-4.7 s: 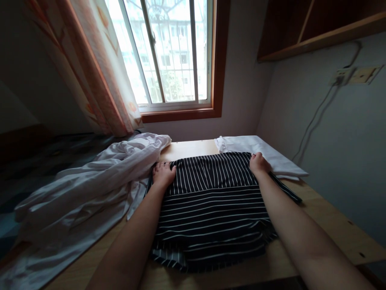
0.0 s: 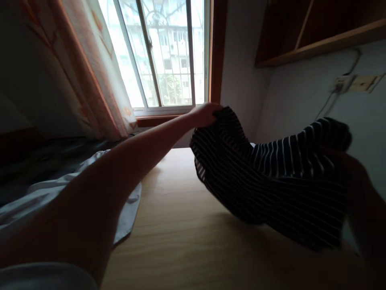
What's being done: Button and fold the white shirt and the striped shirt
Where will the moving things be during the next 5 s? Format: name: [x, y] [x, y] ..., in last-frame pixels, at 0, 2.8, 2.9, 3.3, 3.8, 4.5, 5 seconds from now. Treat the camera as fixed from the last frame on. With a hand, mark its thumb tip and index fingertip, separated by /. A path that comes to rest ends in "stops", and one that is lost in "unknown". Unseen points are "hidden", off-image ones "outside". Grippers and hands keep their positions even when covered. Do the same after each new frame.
black striped shirt: [268, 184] [259, 170] [257, 169] stops
left hand: [216, 119]/[224, 111] [242, 189]/[246, 190] [240, 186]/[248, 186] [227, 176]/[231, 166] [227, 161]/[230, 161] [229, 169]/[220, 156] [233, 167]/[236, 161]

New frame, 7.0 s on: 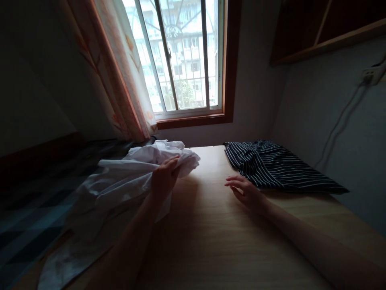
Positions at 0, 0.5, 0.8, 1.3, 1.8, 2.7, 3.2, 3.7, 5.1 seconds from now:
white button-up shirt: [124, 197] [147, 202] [164, 214] [171, 217] [184, 229] [185, 228] [186, 228] [187, 230] [184, 233]
left hand: [179, 165]/[182, 159] [221, 205]/[224, 206] [250, 264]/[239, 243] [252, 279]/[263, 270] [193, 186]/[193, 178] [191, 171]/[193, 171] [204, 175]/[206, 168] [188, 195]/[193, 194] [187, 189]/[176, 194]
right hand: [233, 187]/[225, 187] [235, 182]/[229, 179] [234, 181]/[229, 181] [235, 187]/[229, 184] [241, 186]/[231, 176] [270, 165]/[264, 154] [265, 171]/[259, 167] [266, 171]/[263, 169] [260, 174]/[261, 174]

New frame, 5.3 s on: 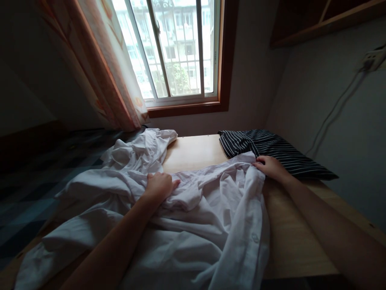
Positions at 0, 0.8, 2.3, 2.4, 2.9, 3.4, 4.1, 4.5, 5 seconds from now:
left hand: [179, 180]/[169, 185] [176, 186]/[175, 185] [157, 158]/[162, 167] [162, 158]/[161, 168] [175, 170]/[169, 165] [171, 169]/[166, 171] [170, 175]/[174, 174] [183, 168]/[179, 173] [178, 168]/[178, 170]
right hand: [253, 164]/[254, 164] [254, 163]/[253, 163] [261, 158]/[258, 160] [260, 154]/[257, 161] [250, 160]/[250, 152] [252, 156]/[253, 157] [245, 161]/[241, 153] [207, 164]/[205, 162] [196, 166]/[199, 169]

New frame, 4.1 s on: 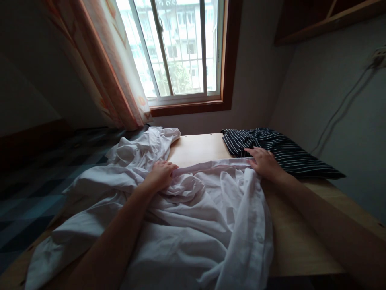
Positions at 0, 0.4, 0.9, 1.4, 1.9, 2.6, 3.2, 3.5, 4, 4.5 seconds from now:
left hand: [173, 173]/[178, 171] [186, 165]/[182, 170] [181, 166]/[182, 167] [179, 165]/[180, 168] [177, 165]/[178, 168] [176, 163]/[178, 165] [184, 162]/[180, 168] [184, 166]/[180, 172] [180, 173]/[181, 174] [218, 166]/[219, 166]
right hand: [249, 159]/[245, 151] [211, 161]/[209, 160] [200, 163]/[202, 166] [205, 164]/[214, 170] [222, 162]/[233, 164] [234, 157]/[243, 161] [240, 154]/[243, 161] [240, 156]/[246, 161] [237, 163]/[238, 166] [238, 163]/[235, 164]

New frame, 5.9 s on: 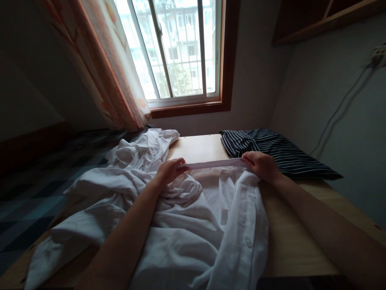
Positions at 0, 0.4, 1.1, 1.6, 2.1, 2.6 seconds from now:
left hand: [188, 168]/[184, 168] [187, 164]/[185, 169] [181, 159]/[183, 160] [183, 143]/[185, 142] [213, 157]/[215, 157] [226, 160]/[221, 163]
right hand: [244, 159]/[243, 160] [247, 157]/[248, 159] [250, 151]/[250, 153] [244, 166]/[240, 163] [235, 168]/[238, 165] [232, 161]/[236, 163]

